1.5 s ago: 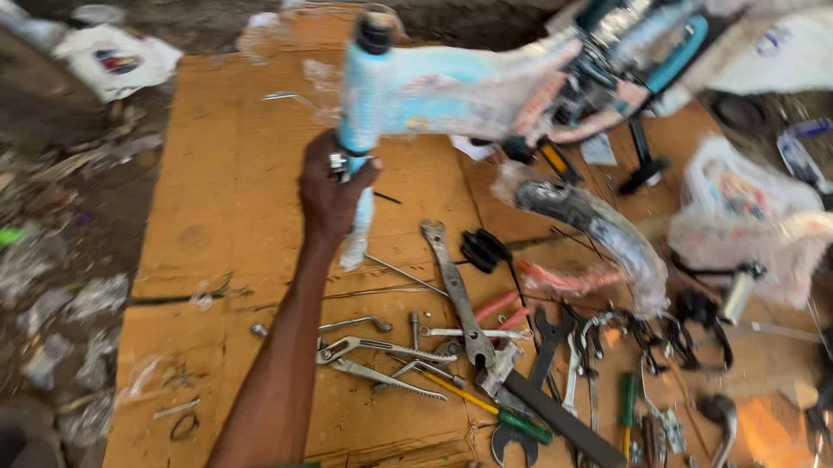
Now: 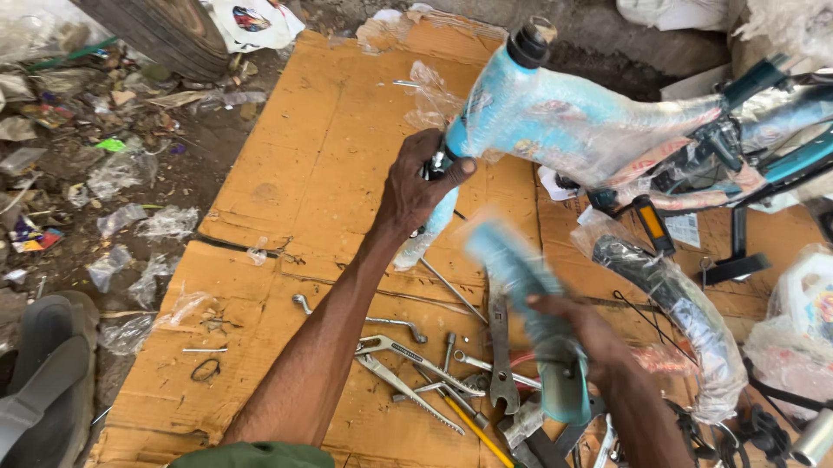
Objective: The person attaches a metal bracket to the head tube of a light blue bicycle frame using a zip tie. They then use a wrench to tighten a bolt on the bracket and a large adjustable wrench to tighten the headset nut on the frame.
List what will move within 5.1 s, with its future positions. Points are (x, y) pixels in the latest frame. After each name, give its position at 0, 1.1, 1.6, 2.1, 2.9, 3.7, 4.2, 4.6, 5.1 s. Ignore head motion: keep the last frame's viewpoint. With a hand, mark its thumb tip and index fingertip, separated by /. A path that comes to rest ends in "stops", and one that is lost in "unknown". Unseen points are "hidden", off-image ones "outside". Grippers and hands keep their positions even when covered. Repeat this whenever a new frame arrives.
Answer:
light blue bicycle frame with fork: (586, 127) (576, 125) (581, 124) (620, 87) (572, 131) (571, 133) (574, 138) (579, 133) (562, 151)
light blue mudguard with wire stay: (536, 312) (473, 190) (476, 196) (484, 160) (447, 191) (460, 193) stops
black brake caliper with metal bracket: (436, 164) (431, 165) (425, 177) (458, 145) (420, 185) stops
left hand: (476, 166)/(451, 141) (464, 211)/(431, 132) (390, 197)/(433, 213) (405, 160)/(452, 173) (386, 170)/(412, 172) (420, 147)/(390, 170) (422, 147)/(393, 168) (419, 147)/(397, 170) (427, 137)/(394, 164)
right hand: (535, 304)/(542, 282) (505, 217)/(475, 164) (509, 225)/(490, 169) (494, 198)/(498, 135) (469, 213)/(462, 184) (466, 349)/(450, 332) (462, 341)/(460, 334) (497, 197)/(496, 181) (461, 176)/(465, 168)

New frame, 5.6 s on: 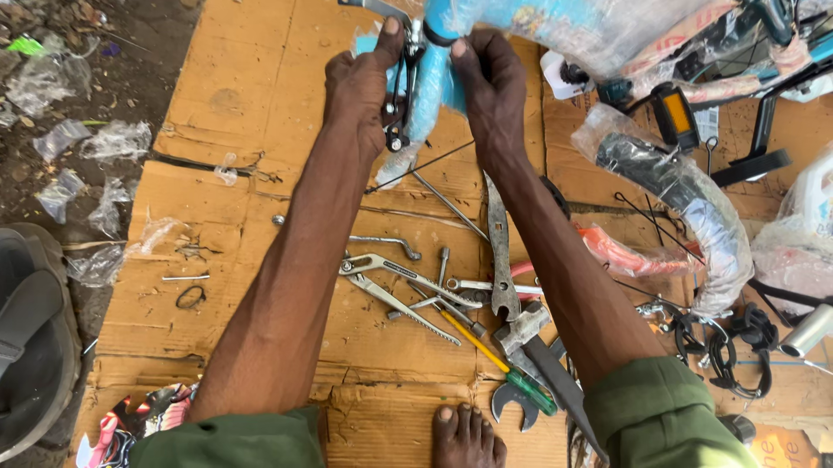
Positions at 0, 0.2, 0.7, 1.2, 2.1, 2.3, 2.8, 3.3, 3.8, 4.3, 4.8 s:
light blue bicycle frame with fork: (566, 20) (580, 3) outside outside outside outside outside outside stops
left hand: (403, 6)/(372, 47) outside/(357, 43) (402, 13)/(391, 48) (403, 8)/(385, 40) (401, 17)/(380, 54) (401, 17)/(380, 53) (400, 21)/(384, 54) (403, 23)/(398, 54) (404, 22)/(400, 54) (402, 20)/(397, 50) (402, 21)/(390, 52)
right hand: (454, 35)/(452, 49) (455, 23)/(450, 51) (483, 53)/(460, 58) (480, 58)/(464, 53) (480, 46)/(474, 42) (461, 61)/(462, 53) (456, 59)/(462, 55) (457, 59)/(468, 61) (451, 57)/(467, 65) (452, 59)/(460, 57) (455, 60)/(464, 59)

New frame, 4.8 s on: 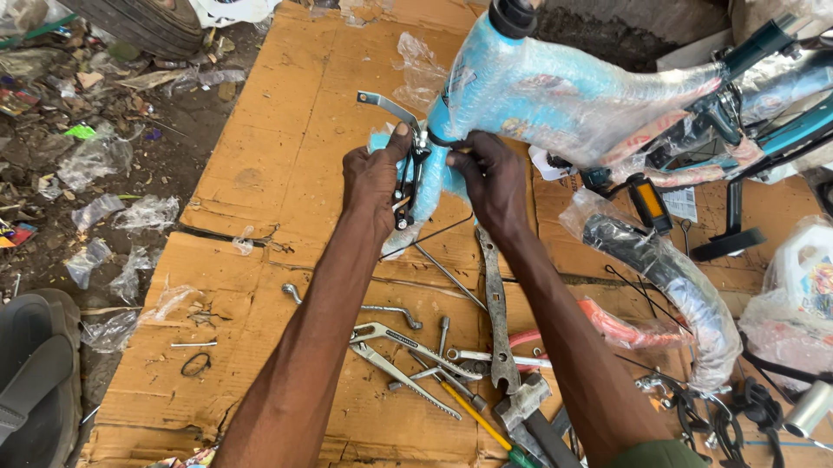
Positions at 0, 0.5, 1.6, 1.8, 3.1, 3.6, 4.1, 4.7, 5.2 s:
light blue bicycle frame with fork: (570, 99) (564, 103) (564, 104) (562, 104) (585, 154) (583, 169) (583, 165) (584, 164) (561, 112)
silver double-ended ring wrench: (502, 358) (502, 358) (458, 346) (501, 336) (514, 175) (451, 224) (450, 226) (457, 226) (493, 211)
left hand: (407, 125)/(395, 148) (408, 123)/(394, 148) (416, 129)/(413, 142) (417, 130)/(412, 145) (420, 125)/(415, 139) (420, 122)/(414, 133) (421, 121)/(418, 130) (419, 131)/(416, 147) (417, 125)/(406, 148)
right hand: (452, 156)/(460, 155) (452, 154)/(460, 153) (475, 345)/(472, 337) (491, 298)/(487, 291) (471, 155)/(475, 173) (451, 177)/(446, 145) (449, 182)/(455, 148) (451, 182)/(456, 152) (469, 164)/(461, 153)

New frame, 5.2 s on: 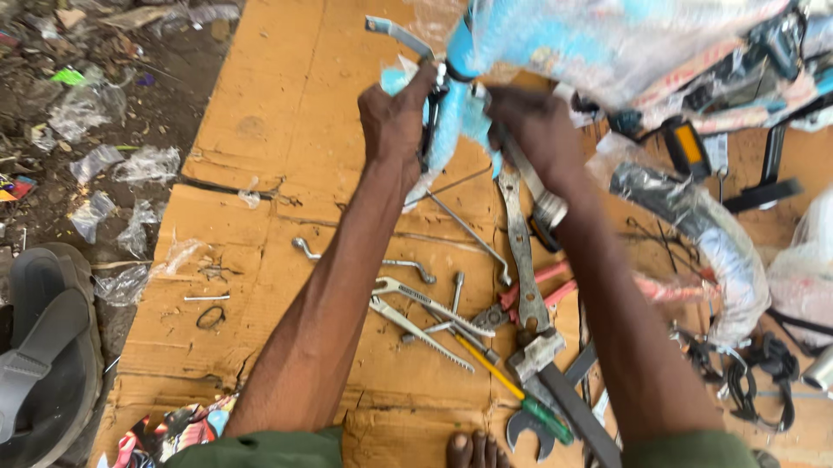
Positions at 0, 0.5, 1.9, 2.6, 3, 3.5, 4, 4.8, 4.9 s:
light blue bicycle frame with fork: (599, 42) (608, 31) (605, 81) (597, 54) (596, 49) (604, 34) stops
light blue mudguard with wire stay: (471, 117) (478, 108) (476, 123) (484, 125) (471, 107) (485, 108) (471, 91) (466, 81) (467, 84)
silver double-ended ring wrench: (518, 156) (543, 118) (490, 167) (541, 115) (473, 169) (539, 123) (493, 166) (475, 177) (489, 165)
left hand: (434, 60)/(421, 89) (437, 66)/(433, 74) (435, 61)/(421, 90) (433, 62)/(425, 78) (432, 66)/(430, 83) (434, 64)/(431, 75) (436, 64)/(431, 79) (431, 60)/(434, 87) (432, 60)/(433, 88)
right hand: (491, 105)/(482, 94) (496, 96)/(481, 93) (475, 122)/(476, 97) (497, 80)/(472, 86) (465, 122)/(474, 86) (493, 94)/(478, 96) (472, 111)/(474, 85) (467, 134)/(476, 95) (470, 117)/(475, 84)

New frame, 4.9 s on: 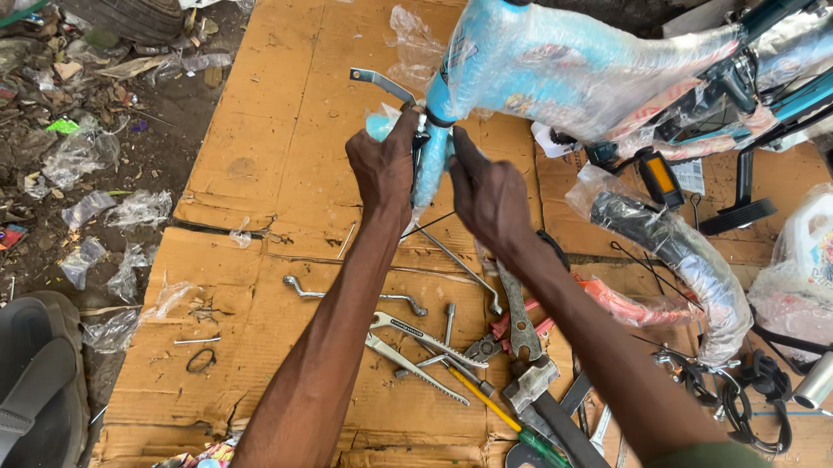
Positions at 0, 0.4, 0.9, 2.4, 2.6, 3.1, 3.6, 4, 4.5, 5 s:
light blue mudguard with wire stay: (442, 149) (457, 156) (444, 143) (459, 156) (447, 146) stops
black brake caliper with metal bracket: (419, 143) (418, 143) (418, 142) (419, 141) (419, 139) (417, 147) (360, 74) (359, 69) (418, 145) (419, 151)
silver double-ended ring wrench: (475, 202) (510, 185) (468, 211) (516, 178) (479, 190) (481, 207) (482, 209) (483, 207) (484, 204) (495, 203)
left hand: (415, 108)/(417, 133) (415, 109)/(410, 137) (415, 111)/(416, 140) (417, 109)/(411, 139) (417, 106)/(408, 143) (413, 64)/(383, 107) (433, 61)/(390, 88) (415, 81)/(397, 90) (431, 77)/(395, 85) (428, 63)/(396, 70)
right hand: (454, 158)/(457, 126) (472, 146)/(464, 139) (454, 167)/(460, 134) (470, 138)/(466, 138) (457, 154)/(459, 128) (454, 158)/(460, 128) (458, 157)/(458, 130) (452, 161)/(461, 126) (461, 158)/(464, 130) (458, 142)/(453, 135)

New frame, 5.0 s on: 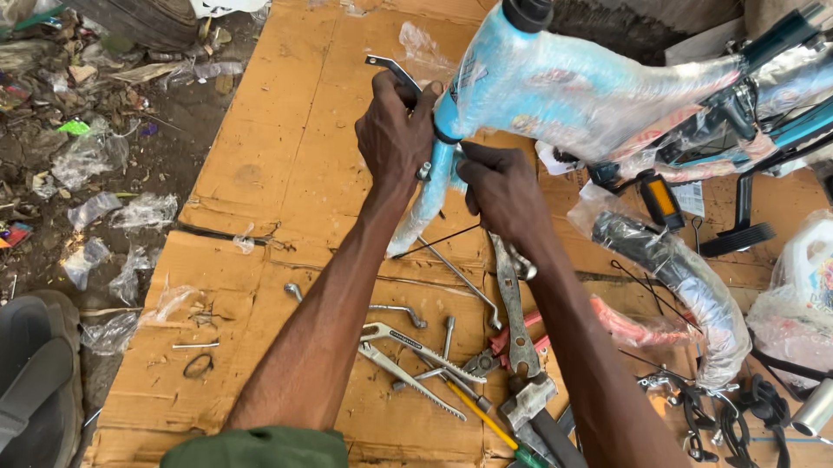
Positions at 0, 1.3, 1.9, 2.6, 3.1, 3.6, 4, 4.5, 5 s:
black brake caliper with metal bracket: (424, 166) (424, 163) (388, 53) (392, 52) (395, 54) (425, 174) (423, 167) (422, 159) (403, 52)
silver double-ended ring wrench: (497, 221) hidden hidden (510, 193) (459, 238) (477, 209) (514, 191) (517, 188) (520, 184)
left hand: (437, 83)/(405, 88) (427, 80)/(423, 100) (427, 18)/(420, 75) (418, 44)/(414, 63) (422, 63)/(425, 82) (410, 66)/(416, 82) (417, 66)/(431, 85) (417, 77)/(429, 76) (418, 75)/(437, 92)
right hand: (463, 161)/(458, 153) (463, 180)/(471, 148) (464, 175)/(469, 145) (465, 166)/(459, 157) (452, 188)/(468, 146) (456, 176)/(461, 141) (474, 155)/(459, 156) (451, 187)/(467, 146) (474, 163)/(463, 150)

